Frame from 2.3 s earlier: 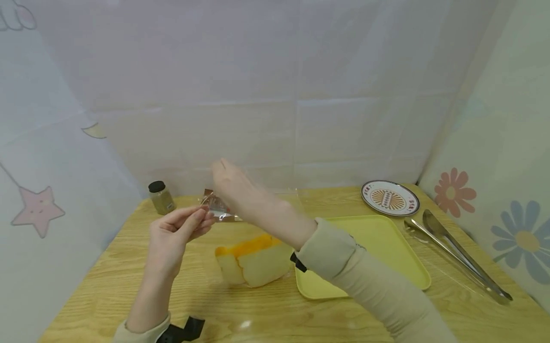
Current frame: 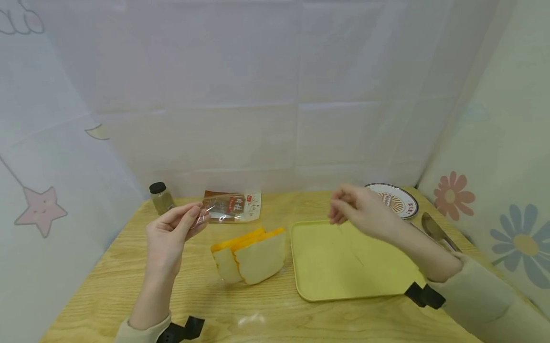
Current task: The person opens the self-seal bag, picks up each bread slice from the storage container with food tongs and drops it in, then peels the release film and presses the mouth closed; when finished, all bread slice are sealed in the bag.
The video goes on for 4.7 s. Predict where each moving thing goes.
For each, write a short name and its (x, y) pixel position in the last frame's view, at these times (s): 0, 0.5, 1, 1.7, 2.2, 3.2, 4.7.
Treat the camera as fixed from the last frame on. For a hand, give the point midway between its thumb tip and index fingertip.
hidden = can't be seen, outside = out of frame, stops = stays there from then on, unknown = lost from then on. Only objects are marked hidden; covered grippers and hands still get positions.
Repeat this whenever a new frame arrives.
thin clear release film strip: (352, 245) (286, 296) (257, 323) (264, 325) (275, 329) stops
right hand: (324, 206) (264, 297) (227, 320) (220, 305) (264, 213) (282, 206) (291, 206)

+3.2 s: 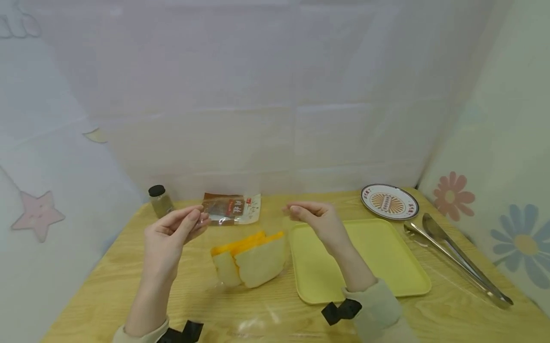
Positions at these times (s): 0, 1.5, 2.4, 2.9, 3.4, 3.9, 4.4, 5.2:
left hand: (193, 211) (193, 220) (193, 227) (193, 233) (194, 229) (203, 226) (204, 221) (201, 221)
right hand: (282, 208) (291, 208) (296, 212) (299, 218) (300, 218) (293, 217) stops

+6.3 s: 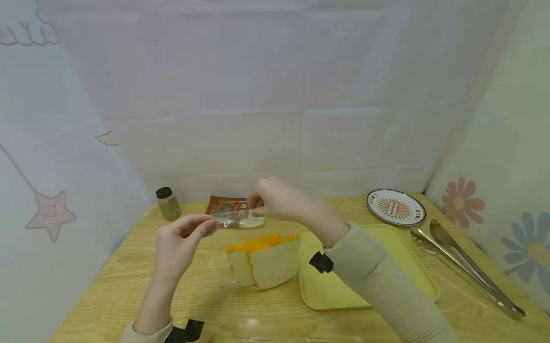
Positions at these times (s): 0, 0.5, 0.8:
right hand: (244, 215) (225, 222) (226, 226)

